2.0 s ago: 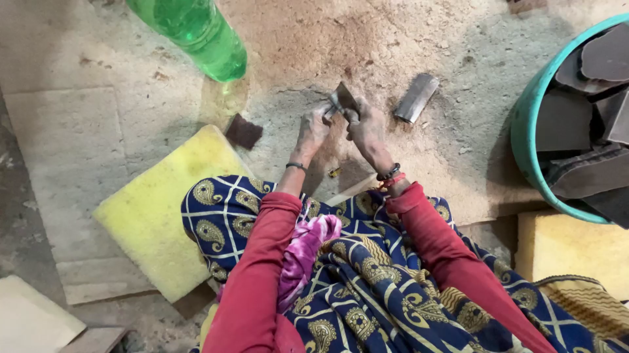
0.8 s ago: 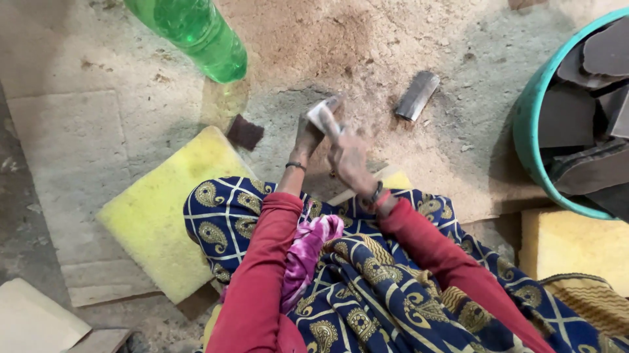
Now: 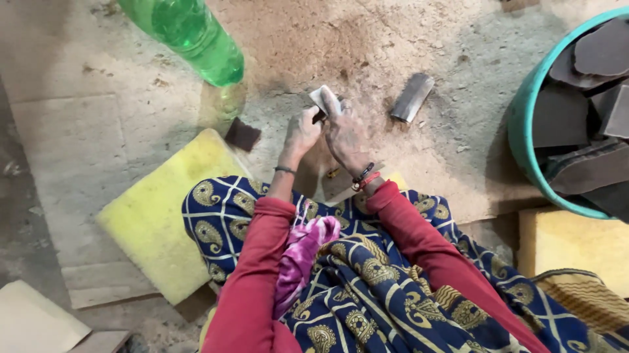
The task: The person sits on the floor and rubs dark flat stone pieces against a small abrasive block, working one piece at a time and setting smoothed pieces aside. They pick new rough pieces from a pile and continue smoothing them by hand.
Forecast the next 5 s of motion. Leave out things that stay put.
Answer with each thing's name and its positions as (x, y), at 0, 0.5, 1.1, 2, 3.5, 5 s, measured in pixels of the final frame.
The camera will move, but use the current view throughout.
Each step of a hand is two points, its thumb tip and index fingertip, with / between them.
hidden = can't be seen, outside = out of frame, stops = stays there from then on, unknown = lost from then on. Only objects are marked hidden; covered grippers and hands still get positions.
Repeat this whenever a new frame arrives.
flat rectangular metal scraper: (324, 100) (334, 90) (335, 97) (336, 96) (338, 96) (323, 111)
left hand: (320, 119)/(323, 113) (320, 116)/(331, 102) (314, 118)/(323, 105) (313, 122)/(324, 106) (324, 123)/(323, 107) (325, 117)/(324, 119)
right hand: (329, 121)/(328, 88) (338, 96)/(336, 84) (341, 115)/(338, 84) (336, 106)/(331, 79) (340, 109)/(327, 96) (336, 128)/(328, 103)

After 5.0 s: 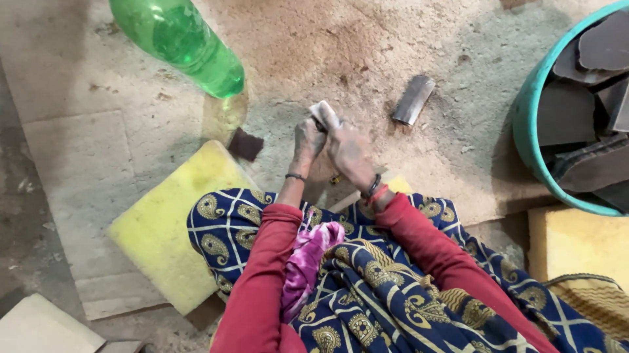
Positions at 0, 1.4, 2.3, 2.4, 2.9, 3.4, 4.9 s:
dark flat stone piece: (318, 125) (321, 119) (321, 117) stops
flat rectangular metal scraper: (324, 116) (329, 101) (341, 115) (334, 109) (362, 102) (333, 104) (331, 98)
left hand: (327, 121)/(327, 123) (327, 121)/(327, 115) (325, 116)/(327, 111) (327, 120)/(328, 109) (322, 117)/(331, 103) (328, 120)/(329, 109) (329, 119)/(331, 110)
right hand: (338, 132)/(330, 108) (339, 113)/(334, 107) (342, 121)/(341, 118) (340, 117)/(340, 113) (363, 112)/(359, 114) (340, 114)/(340, 108) (339, 111)/(341, 101)

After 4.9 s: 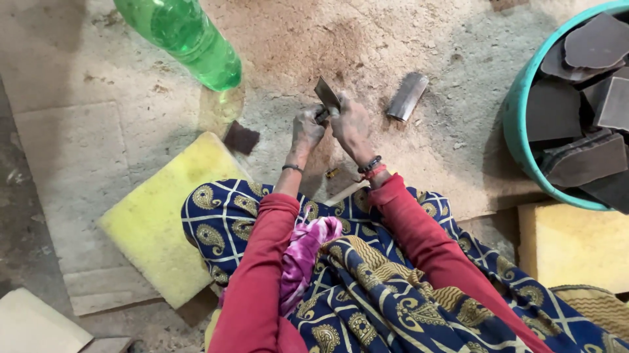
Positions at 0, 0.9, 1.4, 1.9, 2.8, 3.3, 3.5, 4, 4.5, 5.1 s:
flat rectangular metal scraper: (327, 96) (337, 103) (345, 107) (329, 99) (334, 109) (330, 110) (328, 104) (340, 100) (336, 103) (335, 99)
left hand: (325, 118)/(326, 109) (326, 118)/(326, 109) (326, 112)/(327, 109) (328, 114)/(327, 111) (331, 109)/(333, 107) (329, 110)/(337, 101) (331, 109)/(336, 103) (328, 109)/(333, 103) (332, 113)/(332, 114) (329, 112)/(326, 113)
right hand: (335, 110)/(337, 100) (336, 111)/(336, 110) (345, 112)/(344, 117) (337, 112)/(342, 105) (341, 125)/(344, 112) (339, 126)/(341, 113) (340, 118)/(340, 108) (351, 118)/(348, 108) (338, 111)/(336, 123) (336, 109)/(333, 115)

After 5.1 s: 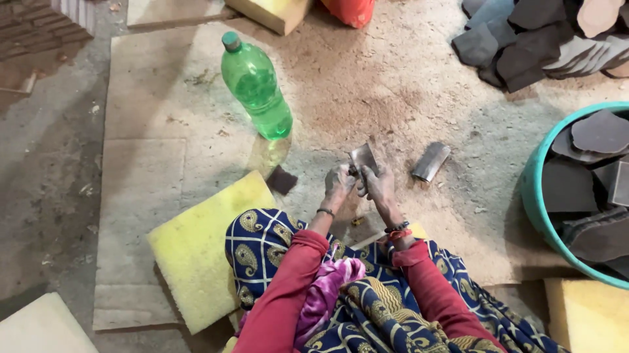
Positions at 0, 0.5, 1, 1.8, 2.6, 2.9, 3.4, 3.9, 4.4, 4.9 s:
dark flat stone piece: (352, 172) (354, 170) (356, 165) (364, 166) stops
flat rectangular metal scraper: (364, 159) (361, 159) (379, 161) (376, 159) (377, 163) (387, 166) (377, 165) (374, 161) (380, 167) (379, 166)
left hand: (357, 170)/(354, 171) (356, 169)/(359, 167) (353, 166)/(360, 159) (366, 168)/(375, 161) (365, 170)/(367, 167) (365, 166)/(367, 162) stops
right hand: (364, 167)/(361, 173) (363, 169)/(364, 172) (378, 166)/(375, 169) (376, 167)/(383, 165) (380, 169)/(385, 166) (388, 173)/(392, 163) (377, 171)/(381, 170) (375, 170)/(383, 165) (382, 174)/(385, 167) (378, 175)/(383, 169)

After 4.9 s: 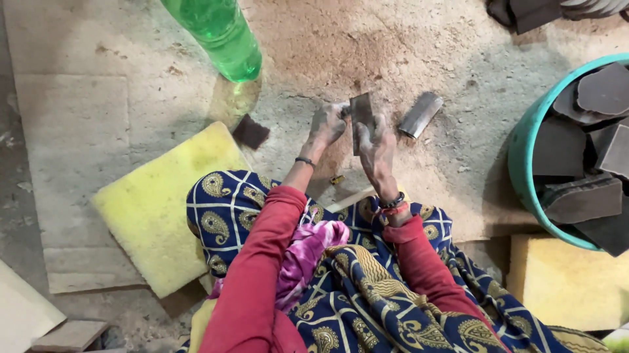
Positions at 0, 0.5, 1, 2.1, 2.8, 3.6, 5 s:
dark flat stone piece: (346, 112) (352, 115) (347, 115) (332, 94) (345, 117) stops
flat rectangular metal scraper: (362, 116) (359, 102) (353, 105) (374, 130) (365, 113) (359, 103) (363, 109)
left hand: (348, 113)/(352, 108) (353, 114)/(353, 113) (352, 113)/(352, 112) (340, 97)/(333, 86) (351, 119)/(349, 114) (350, 121)/(349, 113) (349, 116)/(348, 112)
right hand: (361, 126)/(366, 119) (359, 117)/(369, 109) (355, 116)/(359, 108) (372, 129)/(370, 120) (365, 120)/(374, 112) (358, 113)/(370, 105) (365, 118)/(374, 114)

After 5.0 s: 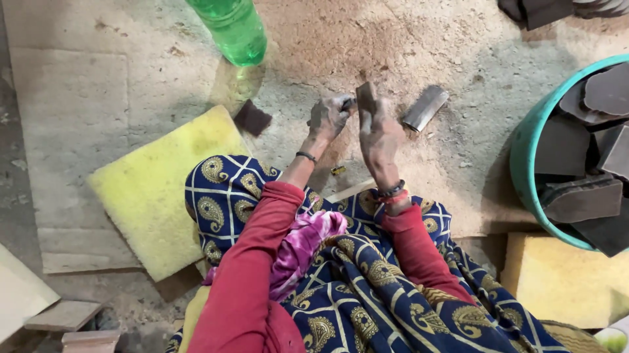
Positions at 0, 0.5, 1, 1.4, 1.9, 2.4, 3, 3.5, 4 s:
flat rectangular metal scraper: (367, 101) (359, 101) (382, 100) (372, 100) (366, 105) (362, 97) (383, 106) (361, 103) (358, 95)
right hand: (368, 110)/(377, 107) (367, 109)/(367, 101) (381, 108)/(388, 115) (371, 108)/(381, 104) (370, 111)/(373, 103) (364, 102)/(372, 99) (384, 110)/(391, 106) (361, 102)/(367, 100) (356, 100)/(362, 92)

